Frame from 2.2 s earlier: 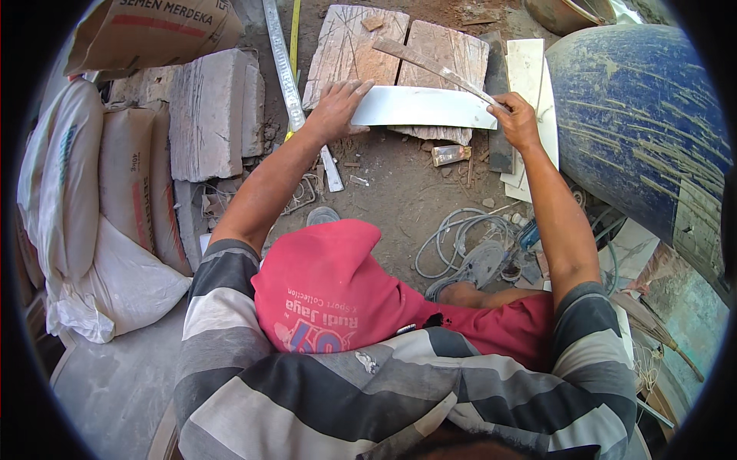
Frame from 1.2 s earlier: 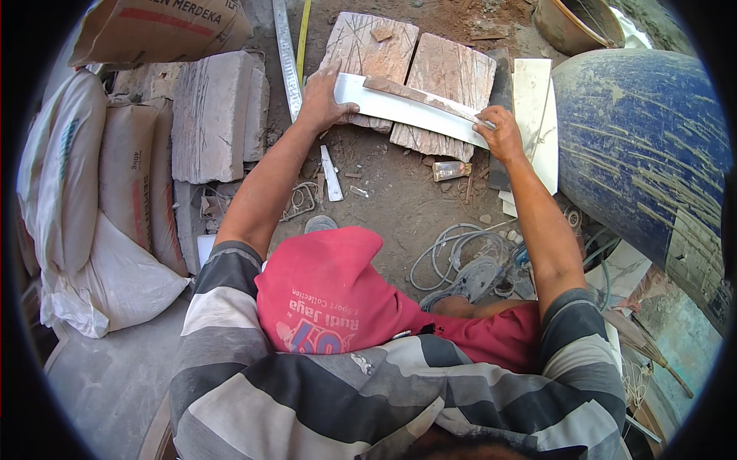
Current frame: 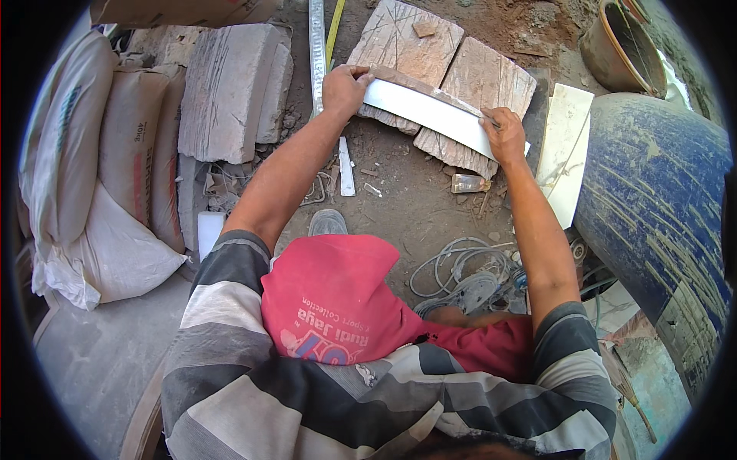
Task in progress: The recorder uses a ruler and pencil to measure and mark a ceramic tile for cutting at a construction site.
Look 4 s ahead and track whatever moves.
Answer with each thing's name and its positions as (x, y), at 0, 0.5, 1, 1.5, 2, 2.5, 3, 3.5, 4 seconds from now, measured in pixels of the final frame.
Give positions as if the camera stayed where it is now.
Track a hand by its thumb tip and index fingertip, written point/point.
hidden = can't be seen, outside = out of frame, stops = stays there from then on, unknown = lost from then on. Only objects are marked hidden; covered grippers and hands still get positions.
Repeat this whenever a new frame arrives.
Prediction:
thin tapered brown tile offcut: (433, 92) (433, 91) (432, 90) (431, 89) (430, 89) (449, 98) stops
right hand: (482, 122)/(484, 112) (484, 121)/(484, 111) (484, 121)/(486, 112) (485, 120)/(486, 111) (480, 110)/(485, 99) (393, 85)/(396, 71) stops

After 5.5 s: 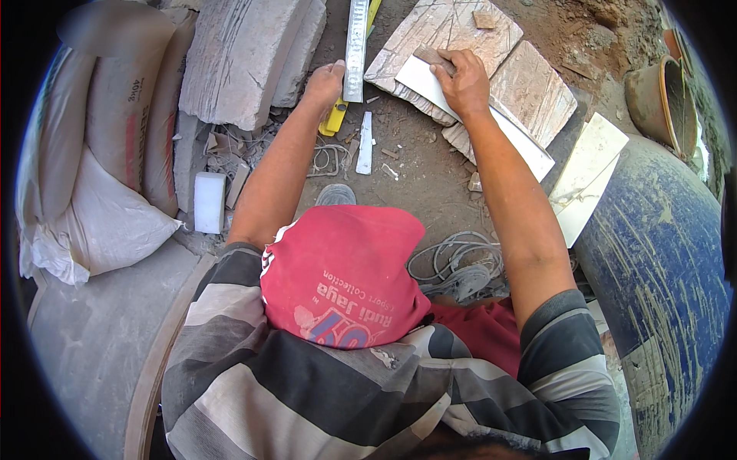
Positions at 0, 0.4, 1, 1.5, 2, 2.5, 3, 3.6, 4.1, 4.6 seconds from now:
small thin pencil: hidden (349, 141) (354, 130) (359, 132) (363, 135) (406, 54) stops
left hand: (342, 67)/(351, 75) (351, 148)/(357, 136) (355, 141)/(355, 129) (356, 142)/(347, 139) (362, 140)/(359, 141) (402, 56)/(391, 54) stops

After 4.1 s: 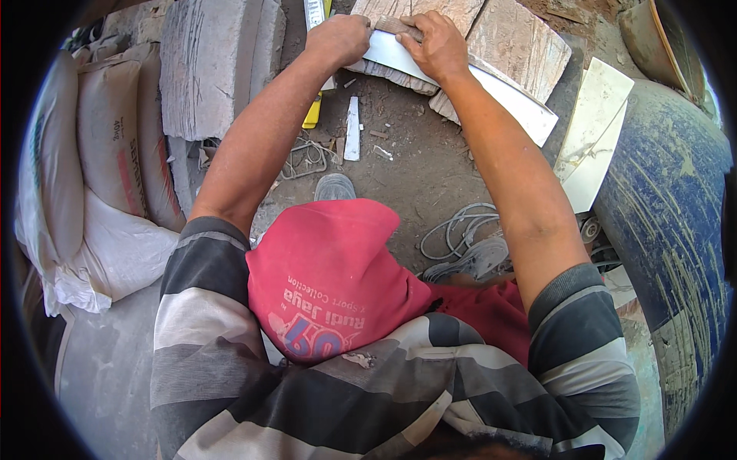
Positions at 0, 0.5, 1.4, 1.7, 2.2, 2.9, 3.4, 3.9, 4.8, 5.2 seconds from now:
thin tapered brown tile offcut: (472, 61) (471, 62) (472, 62) (474, 62) (472, 60) (477, 64) (487, 141) (463, 180) (450, 183) (450, 183)
small thin pencil: (373, 28) (371, 32) (372, 32) (361, 32) (370, 53) (394, 122) (505, 405) (469, 397) (374, 223) (338, 157)
left hand: (365, 33)/(357, 33) (367, 34)/(361, 34) (371, 33)/(361, 34) (360, 38)/(351, 38) (362, 33)/(353, 35) (385, 130)/(359, 126) (497, 421)/(482, 413) (488, 395)/(463, 400) (436, 426)/(406, 418) (328, 167)/(332, 177)
right hand: (400, 37)/(408, 24) (400, 38)/(408, 25) (400, 38)/(406, 24) (401, 38)/(407, 26) (398, 36)/(405, 23) (394, 33)/(397, 20) (385, 116)/(388, 103) (397, 165)/(400, 153) (384, 136)/(388, 130) (332, 177)/(326, 143)

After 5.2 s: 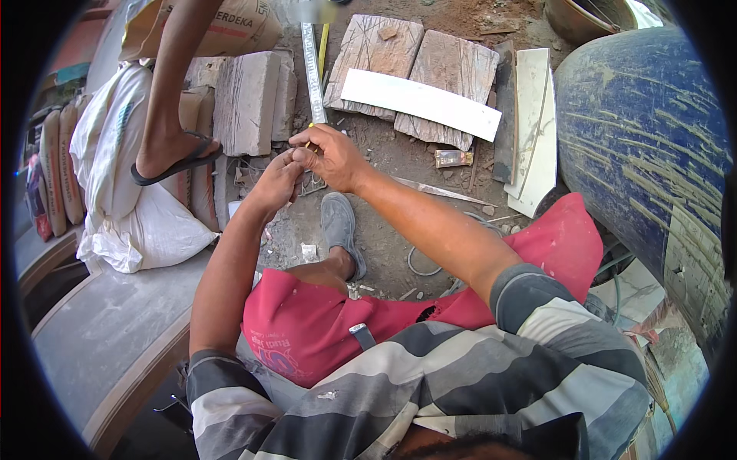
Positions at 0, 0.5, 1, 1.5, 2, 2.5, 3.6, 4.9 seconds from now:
long silver metal ruler: (312, 67) (306, 48) (303, 48) (306, 70) (377, 81) (470, 92) (416, 73) (411, 90)
left hand: (304, 157)/(307, 166) (317, 98)/(304, 108) (314, 86)/(299, 95) (316, 129)/(314, 132) (368, 144)/(360, 147) (413, 152)/(402, 152) (381, 58)/(378, 61) (405, 49)/(394, 53)
right hand: (297, 151)/(302, 141) (438, 128)/(442, 94) (444, 126)/(444, 88) (412, 128)/(447, 108) (404, 115)/(427, 106) (462, 98)/(468, 101) (416, 127)/(434, 113) (415, 164)/(441, 145)

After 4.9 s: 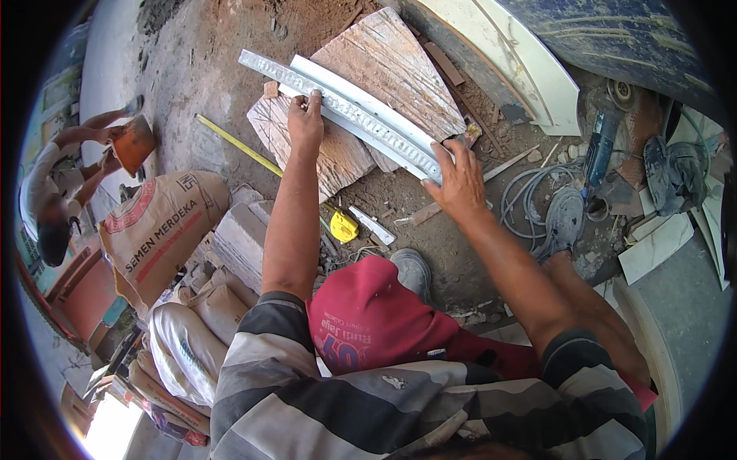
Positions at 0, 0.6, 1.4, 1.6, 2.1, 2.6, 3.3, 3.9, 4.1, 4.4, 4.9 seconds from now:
long silver metal ruler: (362, 120) (366, 119) (336, 181) (343, 160) (364, 115) (372, 121) stops
left hand: (317, 92)/(315, 102) (315, 87)/(317, 96) (259, 140)/(272, 139) (275, 127)/(285, 133) (307, 86)/(317, 97) (306, 84)/(304, 94) stops
right hand: (431, 181)/(437, 145) (452, 184)/(455, 157) (403, 113)/(413, 82) (419, 142)/(428, 105) (435, 169)/(441, 140) (429, 171)/(434, 144) (429, 171)/(433, 144) (428, 172)/(434, 145) (428, 172)/(433, 144) (432, 175)/(438, 147) (448, 182)/(450, 153)

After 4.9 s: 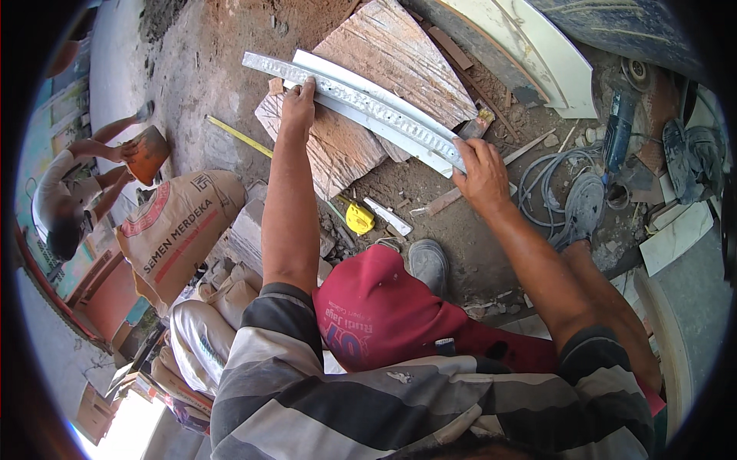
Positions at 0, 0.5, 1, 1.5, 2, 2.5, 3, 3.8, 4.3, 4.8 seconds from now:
right hand: (459, 170)/(458, 140) (458, 171)/(457, 139) (466, 180)/(476, 151) (471, 179)/(476, 148) (471, 177)/(478, 148) (454, 154)/(469, 128) (431, 155)/(436, 122) stops

